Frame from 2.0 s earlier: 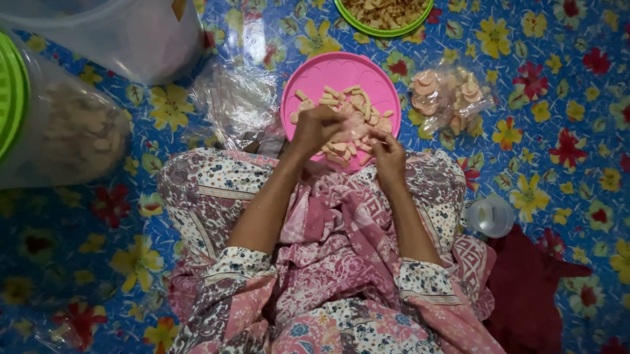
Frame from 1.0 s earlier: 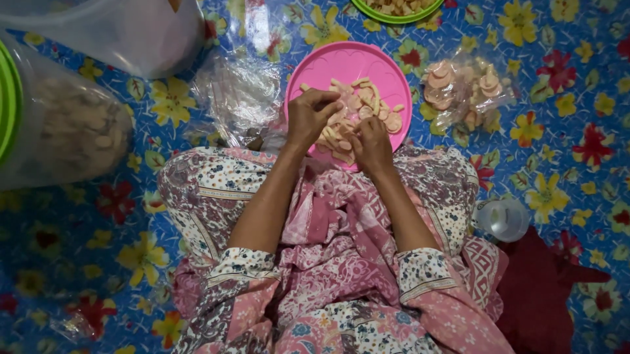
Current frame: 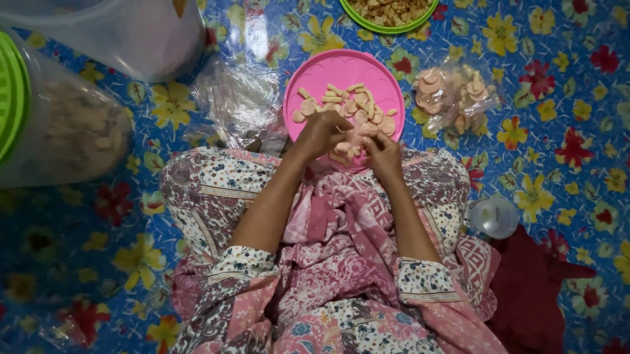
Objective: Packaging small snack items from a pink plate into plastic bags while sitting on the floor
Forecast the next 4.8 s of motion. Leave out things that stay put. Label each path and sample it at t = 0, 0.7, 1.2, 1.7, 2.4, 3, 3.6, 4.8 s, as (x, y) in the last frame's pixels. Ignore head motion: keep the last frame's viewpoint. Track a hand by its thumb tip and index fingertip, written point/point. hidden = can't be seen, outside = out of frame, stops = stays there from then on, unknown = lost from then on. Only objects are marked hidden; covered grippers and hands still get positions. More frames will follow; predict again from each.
small clear plastic bag: (354, 140) (340, 126) (333, 113) (330, 114) (349, 140) stops
left hand: (345, 139)/(351, 128) (338, 117)/(336, 105) (332, 103)/(328, 92) (333, 104)/(329, 92) (345, 134)/(347, 123) (347, 141)/(353, 124) (343, 136)/(360, 121) (352, 138)/(356, 123)
right hand: (361, 139)/(359, 134) (360, 139)/(362, 130) (340, 133)/(337, 122) (331, 130)/(331, 122) (369, 133)/(369, 128) (363, 133)/(362, 132) (368, 131)/(368, 130) (368, 130)/(369, 131)

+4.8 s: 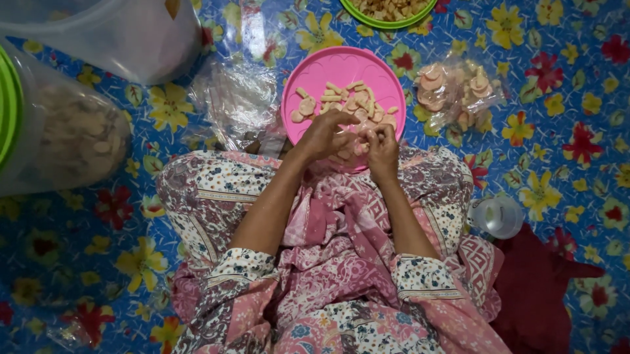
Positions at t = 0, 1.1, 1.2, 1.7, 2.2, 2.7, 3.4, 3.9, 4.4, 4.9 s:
small clear plastic bag: (353, 141) (353, 131) (354, 132) (356, 138) (355, 146) (354, 143) (348, 141) (349, 143) (349, 150) (347, 152)
left hand: (352, 137)/(357, 122) (345, 124)/(350, 110) (344, 125)/(350, 111) (349, 130)/(355, 114) (353, 141)/(358, 121) (352, 141)/(358, 117) (349, 127)/(348, 123) (346, 128)/(345, 124) (355, 135)/(354, 130) (352, 134)/(349, 138)
right hand: (369, 129)/(370, 130) (369, 138)/(373, 130) (367, 141)/(370, 135) (372, 133)/(379, 126) (368, 137)/(373, 132) (364, 134)/(368, 128) (362, 139)/(363, 126) (358, 141)/(365, 126) (361, 141)/(364, 136) (356, 145)/(358, 144)

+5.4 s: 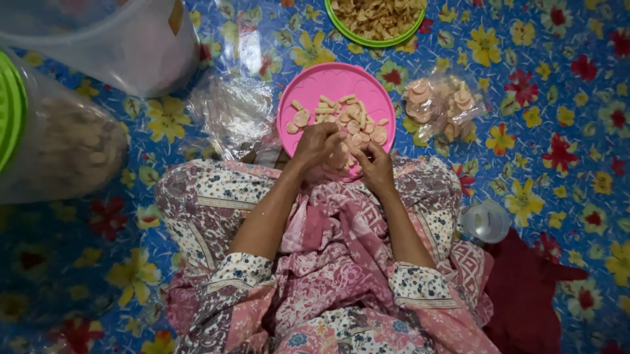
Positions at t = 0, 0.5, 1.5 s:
left hand: (344, 134)/(339, 141) (332, 115)/(335, 121) (335, 122)/(338, 120)

